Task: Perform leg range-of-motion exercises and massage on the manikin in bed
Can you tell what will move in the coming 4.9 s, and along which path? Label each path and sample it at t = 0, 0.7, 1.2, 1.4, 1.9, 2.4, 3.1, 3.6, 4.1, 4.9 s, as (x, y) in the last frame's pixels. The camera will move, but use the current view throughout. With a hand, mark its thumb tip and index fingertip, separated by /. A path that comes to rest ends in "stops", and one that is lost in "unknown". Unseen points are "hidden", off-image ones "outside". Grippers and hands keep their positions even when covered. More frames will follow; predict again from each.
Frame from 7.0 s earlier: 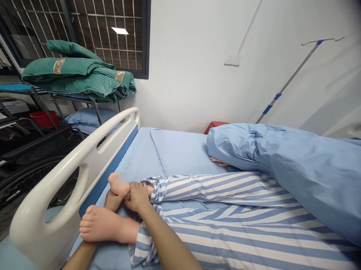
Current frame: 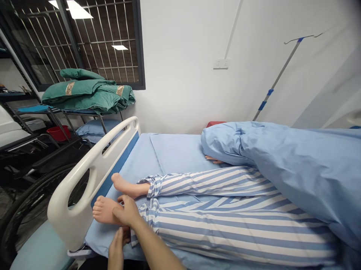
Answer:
blue and white striped pajama pants: (226, 204) (229, 207) (226, 204) (225, 202) (222, 203) (216, 203) (213, 201) (213, 200) (217, 199) (214, 199)
right hand: (116, 211)/(117, 202) (133, 210)/(132, 210) (127, 197)/(127, 196) (141, 187)/(142, 183) (150, 181)/(150, 179) (133, 177)/(133, 179) (131, 168)/(131, 170) (133, 179)/(131, 178) (146, 178)/(142, 177) (150, 174)/(147, 179)

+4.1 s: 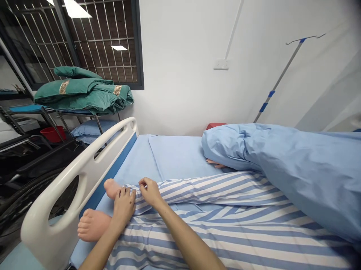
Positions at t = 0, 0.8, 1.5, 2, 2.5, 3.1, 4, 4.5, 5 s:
left hand: (131, 202)/(135, 191) (143, 180)/(144, 188) (144, 174)/(145, 183) (148, 180)/(150, 186) (153, 171)/(154, 179) (160, 173)/(160, 180) (165, 173)/(167, 179) (172, 166)/(175, 174) (177, 170)/(180, 177)
right hand: (142, 186)/(138, 184) (147, 180)/(144, 187) (149, 176)/(146, 185) (147, 176)/(147, 182) (157, 171)/(155, 180) (163, 172)/(160, 180) (166, 170)/(164, 177) (178, 166)/(176, 174) (179, 168)/(177, 176)

